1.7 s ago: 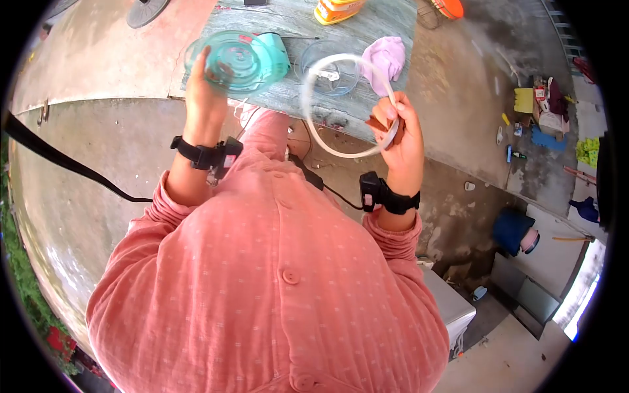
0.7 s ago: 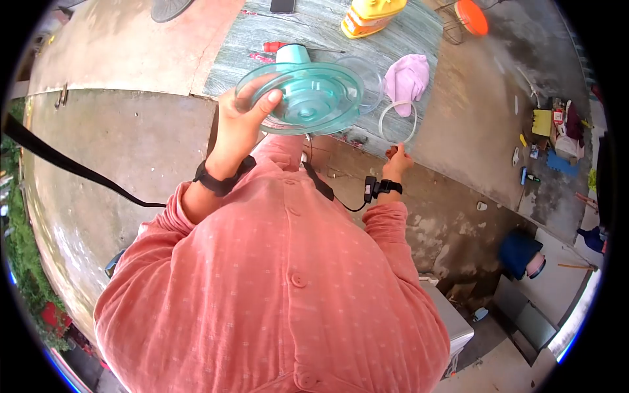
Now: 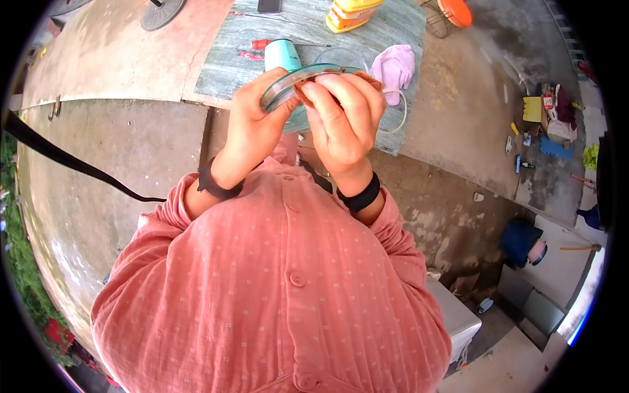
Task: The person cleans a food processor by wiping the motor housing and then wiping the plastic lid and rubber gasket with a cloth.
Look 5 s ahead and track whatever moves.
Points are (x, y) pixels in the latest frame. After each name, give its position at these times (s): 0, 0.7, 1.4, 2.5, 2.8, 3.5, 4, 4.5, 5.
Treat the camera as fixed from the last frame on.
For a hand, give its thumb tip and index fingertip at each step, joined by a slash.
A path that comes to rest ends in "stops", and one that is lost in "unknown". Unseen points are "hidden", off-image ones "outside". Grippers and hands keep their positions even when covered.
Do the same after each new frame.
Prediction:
clear teal plastic lid: (308, 93) (314, 108) (318, 109) (326, 113) (326, 103) (341, 99) (326, 97) (333, 57) (345, 72)
brown cloth: (334, 83) (354, 89) (375, 106) (385, 120) (377, 106) (399, 109) (354, 93) (323, 93) (372, 64)
left hand: (304, 99)/(298, 76) (308, 109)/(303, 96) (302, 105)/(301, 83) (303, 108)/(298, 93) (303, 97)/(307, 80) (309, 94)/(306, 67) (318, 99)/(315, 86) (316, 85)/(313, 67) (317, 110)/(326, 86)
right hand: (309, 99)/(311, 86) (341, 98)/(353, 90) (366, 102)/(379, 93) (370, 112)/(388, 107) (366, 101)/(383, 94) (383, 99)/(403, 98) (332, 100)/(347, 90) (308, 95)/(318, 92) (379, 60)/(360, 58)

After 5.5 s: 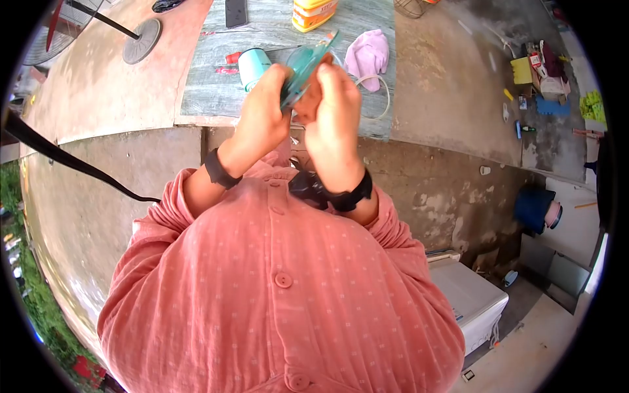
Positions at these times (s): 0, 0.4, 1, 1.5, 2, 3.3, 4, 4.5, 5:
clear teal plastic lid: (305, 71) (304, 74) (300, 111) (297, 116) (299, 128) (287, 102) (272, 84) (275, 91) (262, 79)
brown cloth: (312, 93) (357, 76) (327, 59) (344, 70) (317, 80) (352, 81) (337, 80) (333, 61) (336, 90)
left hand: (288, 100)/(288, 79) (291, 86)/(289, 78) (286, 93)/(291, 95) (281, 106)/(285, 106) (284, 104)/(292, 105) (272, 84)/(273, 77) (257, 72)/(259, 64) (261, 67)/(269, 62) (209, 77)/(224, 57)
right hand: (324, 67)/(316, 74) (386, 57)/(366, 51) (320, 85)/(323, 72) (347, 76)/(355, 69) (321, 87)/(324, 76) (342, 87)/(355, 85) (337, 76)/(346, 72) (326, 61)/(342, 61) (324, 101)/(343, 84)

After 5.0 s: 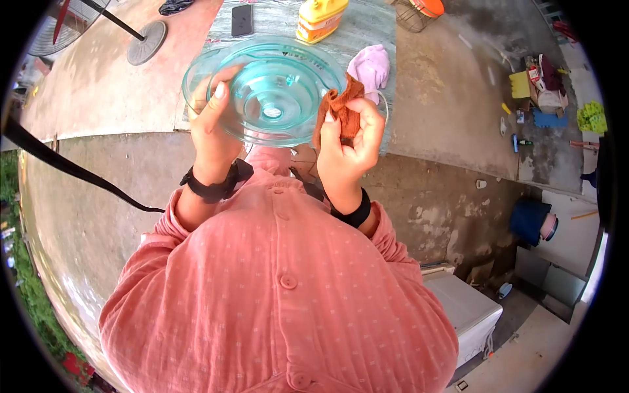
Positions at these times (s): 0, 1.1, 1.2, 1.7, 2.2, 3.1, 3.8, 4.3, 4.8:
clear teal plastic lid: (269, 91) (300, 128) (301, 132) (293, 108) (286, 99) (296, 102) (300, 116) (295, 85) (288, 86)
brown cloth: (340, 106) (313, 90) (296, 84) (347, 83) (351, 104) (334, 73) (295, 82) (304, 124) (314, 112)
left hand: (219, 86)/(234, 67) (285, 109)/(299, 87) (303, 110)/(303, 98) (264, 87)/(273, 75) (246, 83)/(261, 68) (255, 81)/(278, 70) (254, 82)/(286, 85) (232, 62)/(261, 55) (223, 62)/(260, 57)
right hand: (328, 116)/(347, 101) (326, 104)/(328, 93) (316, 94)/(317, 88) (338, 91)/(350, 89) (348, 102)/(363, 103) (326, 89)/(334, 76) (310, 112)/(298, 88) (292, 156)/(287, 126) (330, 133)/(318, 118)

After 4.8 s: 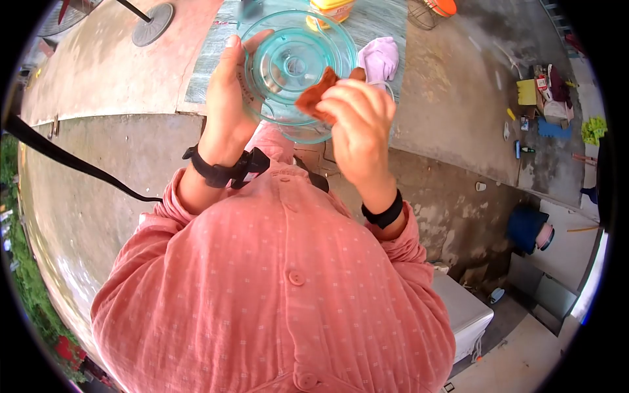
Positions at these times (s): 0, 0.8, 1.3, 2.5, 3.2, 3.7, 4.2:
clear teal plastic lid: (297, 67) (298, 57) (272, 81) (247, 21) (239, 5) outside (239, 12)
brown cloth: (322, 94) (319, 102) (282, 142) (254, 73) (248, 73) (219, 71) (313, 33)
left hand: (233, 38)/(270, 36) (232, 36)/(270, 30) (233, 59)/(256, 56) outside outside outside (166, 1)/outside
right hand: (337, 117)/(327, 100) (329, 123)/(330, 107) (284, 137)/(284, 128) (248, 77)/(253, 59) (253, 73)/(250, 71) (222, 75)/(223, 65) (312, 21)/(333, 7)

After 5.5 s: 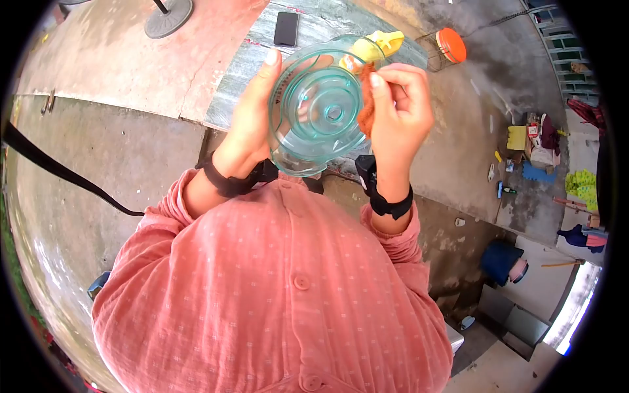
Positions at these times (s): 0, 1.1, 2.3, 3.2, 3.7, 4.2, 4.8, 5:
clear teal plastic lid: (322, 108) (327, 94) (329, 125) (333, 113) (313, 143) (324, 129) (342, 121) (335, 122)
brown cloth: (369, 100) (360, 90) (355, 100) (383, 131) (322, 135) (360, 128) (400, 133) (396, 137)
left hand: (271, 48)/(324, 66) (302, 122)/(333, 73) (330, 107)/(335, 93) (320, 115)/(341, 97) (313, 131)/(321, 121) (328, 127)/(331, 114) (323, 120)/(325, 98) (314, 117)/(318, 98)
right hand: (376, 77)/(383, 76) (372, 85)/(369, 66) (360, 95)/(369, 91) (395, 127)/(407, 121) (329, 128)/(331, 118) (359, 116)/(372, 104) (407, 116)/(425, 109) (409, 119)/(424, 113)

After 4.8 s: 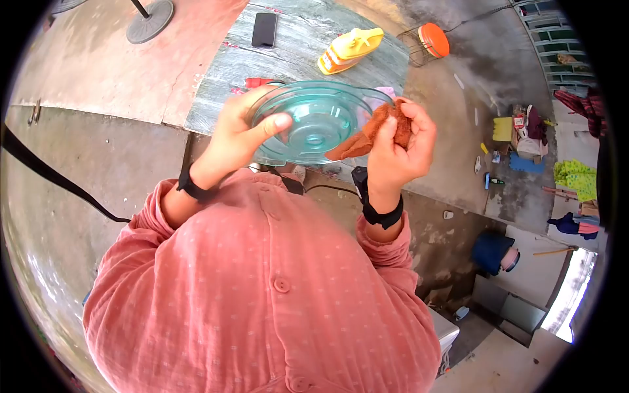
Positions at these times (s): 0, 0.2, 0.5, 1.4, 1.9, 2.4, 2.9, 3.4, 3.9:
clear teal plastic lid: (314, 122) (308, 123) (305, 130) (309, 102) (317, 137) (304, 133) (311, 148) (304, 148) (310, 135)
brown cloth: (375, 131) (371, 135) (348, 137) (361, 152) (380, 151) (346, 129) (347, 143) (347, 137) (343, 129)
left hand: (295, 122)/(297, 99) (285, 119)/(289, 100) (285, 131)/(299, 106) (280, 101)/(294, 74) (302, 133)/(309, 115) (297, 130)/(296, 119) (305, 142)/(312, 130) (305, 137)/(314, 129) (307, 132)/(307, 117)
right hand: (383, 113)/(401, 105) (385, 116)/(399, 109) (368, 122)/(372, 113) (377, 133)/(390, 123) (376, 136)/(384, 123) (349, 123)/(364, 108) (349, 122)/(360, 114) (353, 128)/(360, 112) (354, 122)/(362, 109)

